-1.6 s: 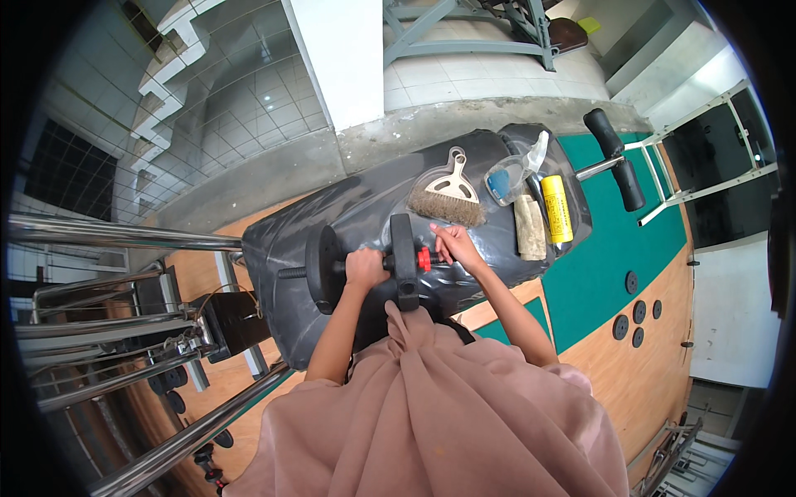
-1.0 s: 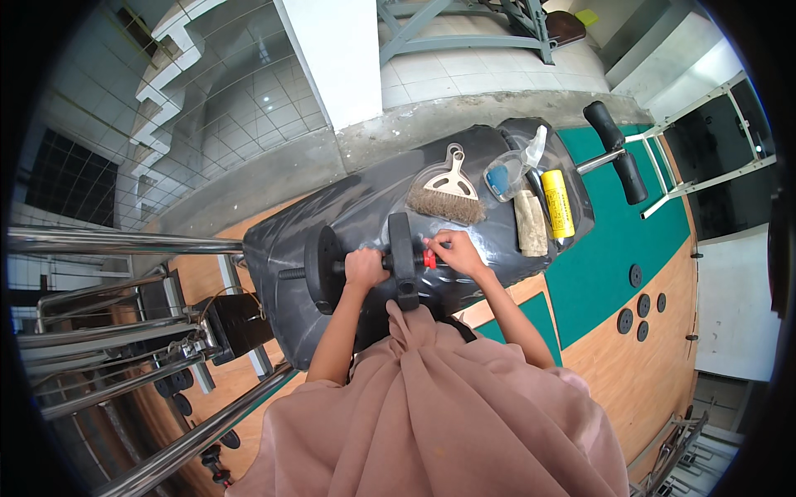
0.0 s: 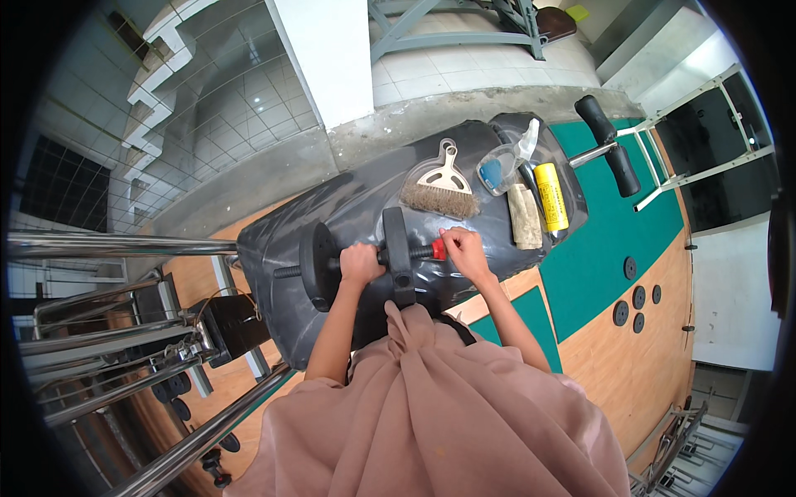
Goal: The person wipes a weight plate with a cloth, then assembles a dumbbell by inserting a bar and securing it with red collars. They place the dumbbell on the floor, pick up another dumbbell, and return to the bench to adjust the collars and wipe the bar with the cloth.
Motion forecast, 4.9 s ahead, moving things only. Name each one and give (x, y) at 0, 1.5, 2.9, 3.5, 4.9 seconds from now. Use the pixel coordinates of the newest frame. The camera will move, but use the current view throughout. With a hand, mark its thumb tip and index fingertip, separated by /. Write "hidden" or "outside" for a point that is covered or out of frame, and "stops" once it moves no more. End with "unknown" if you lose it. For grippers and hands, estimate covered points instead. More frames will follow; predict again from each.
black dumbbell bar with red grip: (361, 260) (361, 257) (361, 264) (374, 269) (396, 291)
black weight plate: (398, 255) (395, 253) (401, 256) (412, 252) (501, 270)
black weight plate: (318, 266) (316, 264) (321, 272) (333, 283) (350, 294)
red star collar: (439, 250) (452, 250) (489, 211) stops
left hand: (379, 265)/(376, 254) (375, 267)/(374, 252) (377, 272)/(379, 259) (390, 274)/(383, 267) (409, 298)/(405, 299)
right hand: (441, 237)/(445, 242) (448, 243)/(445, 236) (413, 252)/(420, 222) (413, 264)/(429, 233) (516, 267)/(534, 240)

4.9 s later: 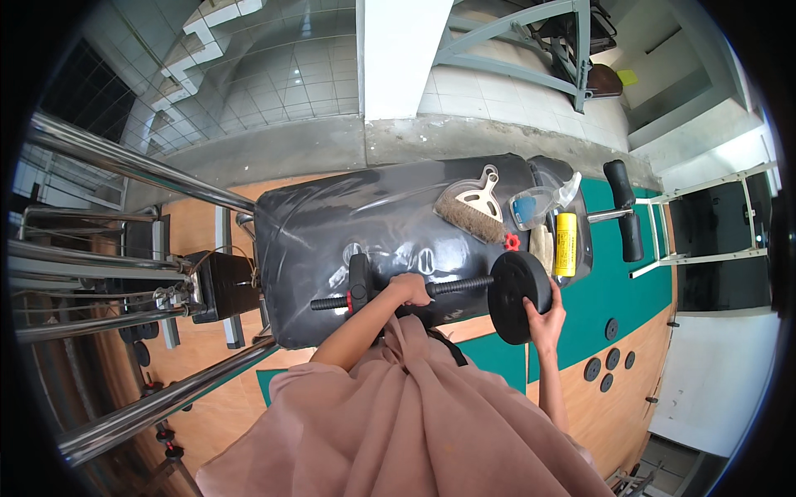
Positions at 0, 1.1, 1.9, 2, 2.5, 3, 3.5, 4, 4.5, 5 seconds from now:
black dumbbell bar with red grip: (405, 293) (404, 299) (395, 277) (397, 268) (382, 266) (357, 269) (355, 268) (356, 274) (337, 261) (348, 271)
black weight plate: (519, 297) (389, 229) (391, 218) stops
black weight plate: (359, 286) (361, 295) (362, 252) (367, 236) (378, 238) (371, 244) (374, 245) (376, 257) (358, 236) (375, 244)
red star collar: (350, 302) (352, 311) (351, 241) (359, 223) (377, 218) (382, 227) (387, 230) (388, 242) (367, 220) (386, 232)
left hand: (417, 304)/(412, 303) (418, 304)/(413, 299) (400, 297)/(401, 287) (405, 286)/(409, 275) (399, 256)/(386, 255) (371, 263)/(365, 258) (370, 268)/(364, 261) (375, 283)/(375, 265) (356, 259)/(353, 247) (365, 269)/(359, 262)
right hand: (527, 298)/(548, 277) (417, 243)/(425, 236) (417, 310)/(423, 308) (411, 302)/(417, 301) (378, 308)/(383, 304) (388, 232)/(404, 235) (384, 232)/(398, 248) (388, 250)/(387, 242) (374, 226)/(373, 222) (382, 225)/(377, 218)

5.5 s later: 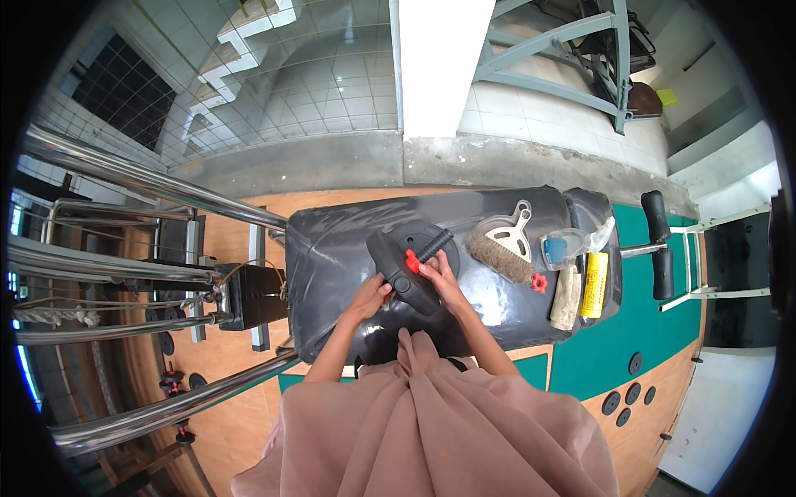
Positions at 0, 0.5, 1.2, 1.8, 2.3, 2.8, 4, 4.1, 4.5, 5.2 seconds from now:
black weight plate: (403, 273) (415, 271) (420, 277) (413, 276) stops
red star collar: (413, 262) (427, 262) (435, 272) (429, 271) (426, 269) (431, 269) stops
left hand: (392, 283)/(388, 288) (415, 288)/(400, 272) (423, 303)/(402, 276) (417, 301)/(396, 279) stops
right hand: (419, 269)/(426, 243) (426, 262)/(439, 242) (434, 267)/(446, 245) (439, 267)/(455, 243) (433, 274)/(451, 245) (445, 275)/(467, 245) (434, 267)/(454, 246) (444, 269)/(461, 250) (445, 277)/(460, 255) (443, 261)/(468, 241)

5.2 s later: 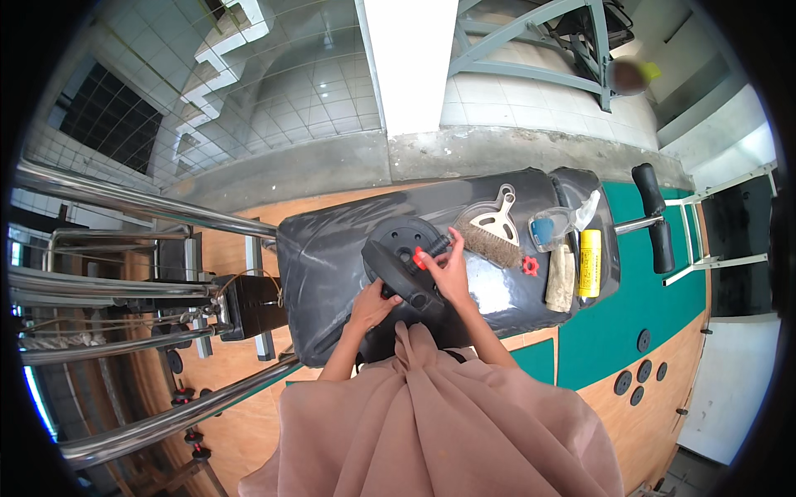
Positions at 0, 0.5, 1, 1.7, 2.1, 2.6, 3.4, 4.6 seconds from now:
red star collar: (420, 258) (420, 256) (424, 255) (421, 255) (430, 254) (429, 250) (428, 246) (433, 244)
right hand: (430, 254)/(454, 231) (425, 262)/(444, 240) (426, 248)/(441, 225) (419, 249)/(419, 244) (421, 242)/(415, 222) (429, 243)/(428, 204) (431, 246)/(426, 216) (430, 240)/(436, 211)

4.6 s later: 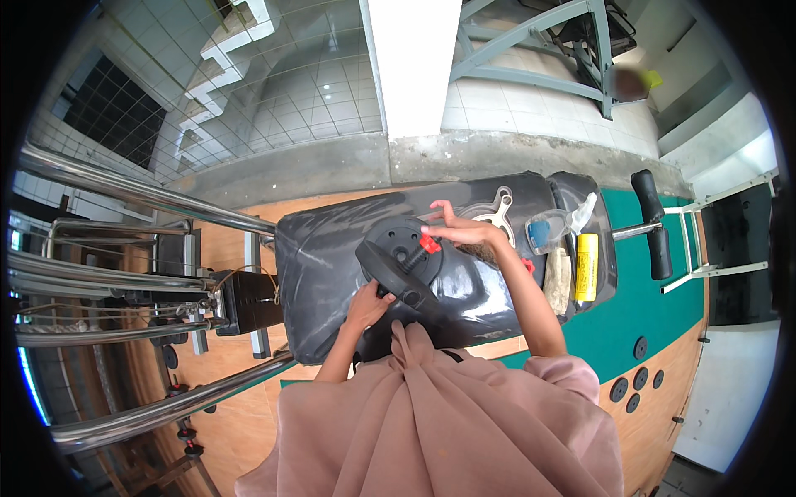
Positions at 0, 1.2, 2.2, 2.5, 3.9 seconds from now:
red star collar: (429, 244) (434, 237) (438, 236) stops
right hand: (427, 239)/(434, 211) (434, 241)/(429, 227) (438, 239)/(432, 229) (432, 237)/(434, 234) (432, 224)/(429, 206)

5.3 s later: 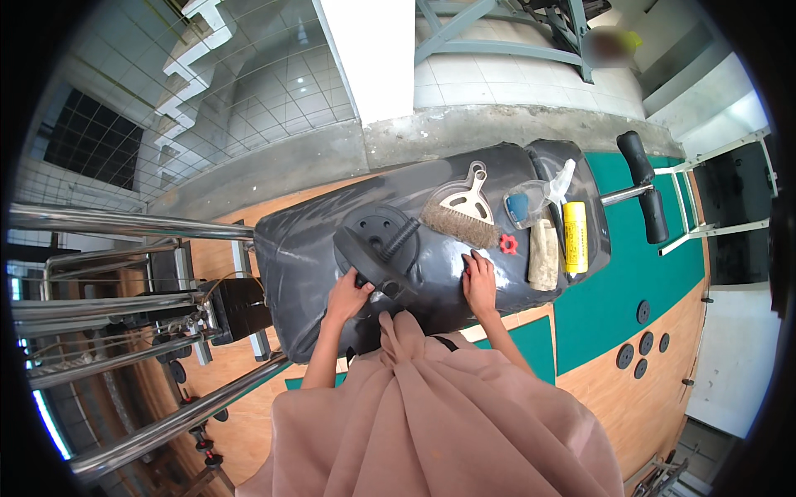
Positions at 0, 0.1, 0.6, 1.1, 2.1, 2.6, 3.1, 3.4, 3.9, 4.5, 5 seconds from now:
black dumbbell bar with red grip: (352, 291) (352, 290) (350, 311) (318, 346) (375, 245) (389, 205) (409, 204) (413, 198) (447, 169) (431, 190) (419, 185)
black weight plate: (373, 266) (374, 264) (380, 257) (382, 246) (374, 250) stops
white hand brush: (464, 207) (464, 207) (464, 207) (464, 207) (464, 207) (464, 207) (458, 211) (464, 209) (455, 169) (464, 113) (434, 160)
left hand: (376, 284)/(360, 268) (376, 284)/(360, 268) (377, 285)/(357, 284) (335, 334)/(326, 339) (376, 230)/(384, 210) (386, 257)/(400, 256) (399, 258)/(415, 257) (393, 250)/(419, 251) (406, 230)/(426, 232) (386, 249)/(422, 249) (385, 240)/(419, 257)
right hand: (465, 276)/(471, 255) (460, 276)/(470, 254) (394, 280)/(404, 256) (400, 243)/(415, 230) (357, 293)/(358, 284) (450, 227)/(450, 228) (478, 207)/(480, 200) (480, 214)/(481, 209) (473, 173)/(484, 168) (481, 121)/(492, 127) (455, 163)/(466, 162)

